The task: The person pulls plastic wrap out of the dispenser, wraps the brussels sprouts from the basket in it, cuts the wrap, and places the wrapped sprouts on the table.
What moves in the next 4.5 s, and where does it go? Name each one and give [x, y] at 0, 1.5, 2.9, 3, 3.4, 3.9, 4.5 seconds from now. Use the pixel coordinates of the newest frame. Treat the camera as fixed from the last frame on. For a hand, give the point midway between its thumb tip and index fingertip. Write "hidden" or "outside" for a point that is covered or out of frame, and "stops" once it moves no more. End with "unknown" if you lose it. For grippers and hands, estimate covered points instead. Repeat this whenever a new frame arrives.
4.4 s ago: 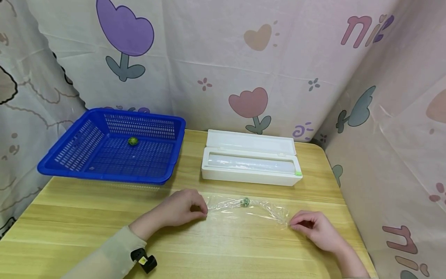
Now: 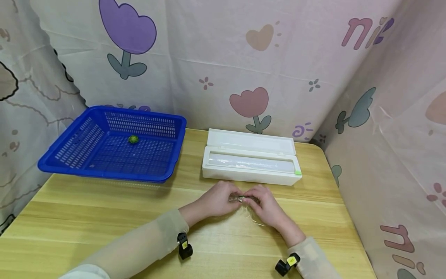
brussels sprout: [241, 199] [242, 200] [240, 199] [240, 200] [242, 205] [239, 211] [238, 208]
cut piece of clear plastic wrap: [246, 208] [246, 206] [244, 204] [244, 204] [248, 213] [240, 217] [236, 215]
right hand: [238, 201] [238, 199] [237, 203] [238, 203] [240, 207] [239, 216] [236, 214]

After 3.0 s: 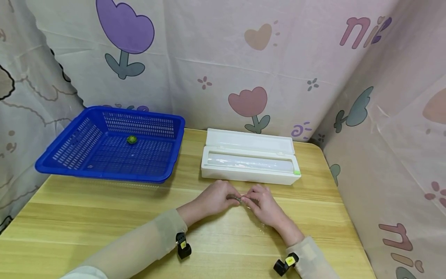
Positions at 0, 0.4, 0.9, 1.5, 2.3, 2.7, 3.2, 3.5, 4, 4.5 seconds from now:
brussels sprout: [240, 200] [241, 205] [238, 210] [238, 208] stops
cut piece of clear plastic wrap: [243, 204] [247, 212] [239, 216] [235, 214] [235, 215] [236, 206] [238, 195] stops
right hand: [237, 202] [240, 206] [238, 216] [235, 213] [236, 215] [235, 217] [237, 207] [236, 204] [234, 201] [234, 201]

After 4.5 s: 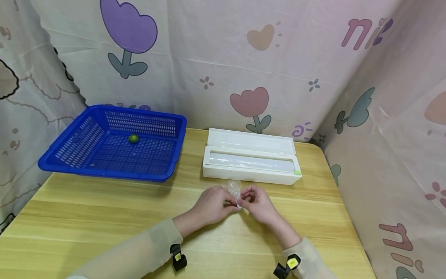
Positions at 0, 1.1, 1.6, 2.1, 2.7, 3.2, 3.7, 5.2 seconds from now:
cut piece of clear plastic wrap: [236, 195] [238, 200] [237, 205] [237, 206] [239, 204] stops
left hand: [234, 211] [237, 206] [236, 206] [235, 206] [237, 210] [236, 202] stops
right hand: [235, 200] [236, 206] [237, 212] [234, 213] [238, 206] [239, 202] [237, 202] [235, 208]

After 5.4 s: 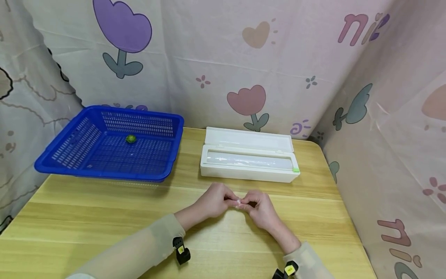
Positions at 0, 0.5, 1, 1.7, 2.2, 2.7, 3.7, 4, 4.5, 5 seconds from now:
brussels sprout: [238, 203] [236, 204] [239, 201] [254, 198] [293, 191] [317, 191] [318, 195] [318, 195] hidden hidden
cut piece of clear plastic wrap: [238, 203] [236, 204] [239, 201] [254, 198] [293, 191] [317, 191] [318, 195] [318, 195] hidden hidden
left hand: [235, 204] [233, 206] [233, 205] [234, 201] [221, 196] [215, 196] [199, 180] [192, 175] [200, 163] [207, 157]
right hand: [233, 208] [233, 205] [233, 205] [248, 200] [290, 191] [314, 190] [316, 193] [316, 192] [310, 182] [290, 170]

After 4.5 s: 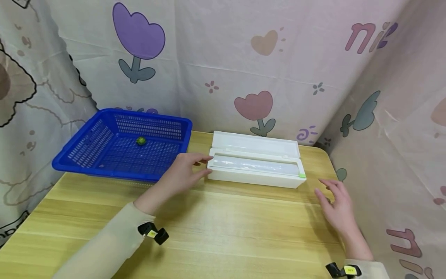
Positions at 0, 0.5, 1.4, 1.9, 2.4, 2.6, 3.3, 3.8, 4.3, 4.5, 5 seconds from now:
clear plastic wrap sheet from the roll: hidden [256, 165] [254, 165] [254, 164] [255, 162] [255, 162] [257, 161] [257, 160] [258, 158] [259, 158] [261, 155]
left hand: [207, 165] [214, 159] [215, 164] [216, 157] [215, 155] [215, 155] [215, 154] [216, 152] [216, 150] [216, 149] [217, 142]
right hand: [316, 187] [296, 175] [283, 173] [284, 174] [288, 167] [289, 168] [294, 166] [295, 164] [298, 163] [299, 162] [304, 157]

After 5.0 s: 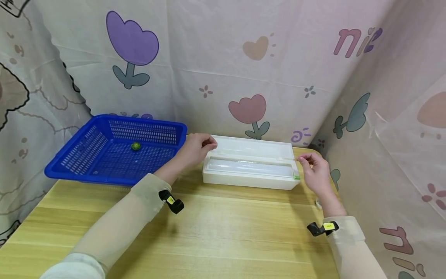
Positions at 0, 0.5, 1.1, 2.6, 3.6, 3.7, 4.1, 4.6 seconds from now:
clear plastic wrap sheet from the roll: [255, 157] [256, 154] [258, 150] [263, 143] [266, 157] [267, 163] [262, 186] [260, 204]
left hand: [211, 146] [212, 140] [212, 133] [210, 119] [206, 147] [204, 158] [204, 198] [204, 231]
right hand: [298, 158] [303, 152] [310, 146] [332, 134] [346, 163] [346, 174] [341, 214] [326, 240]

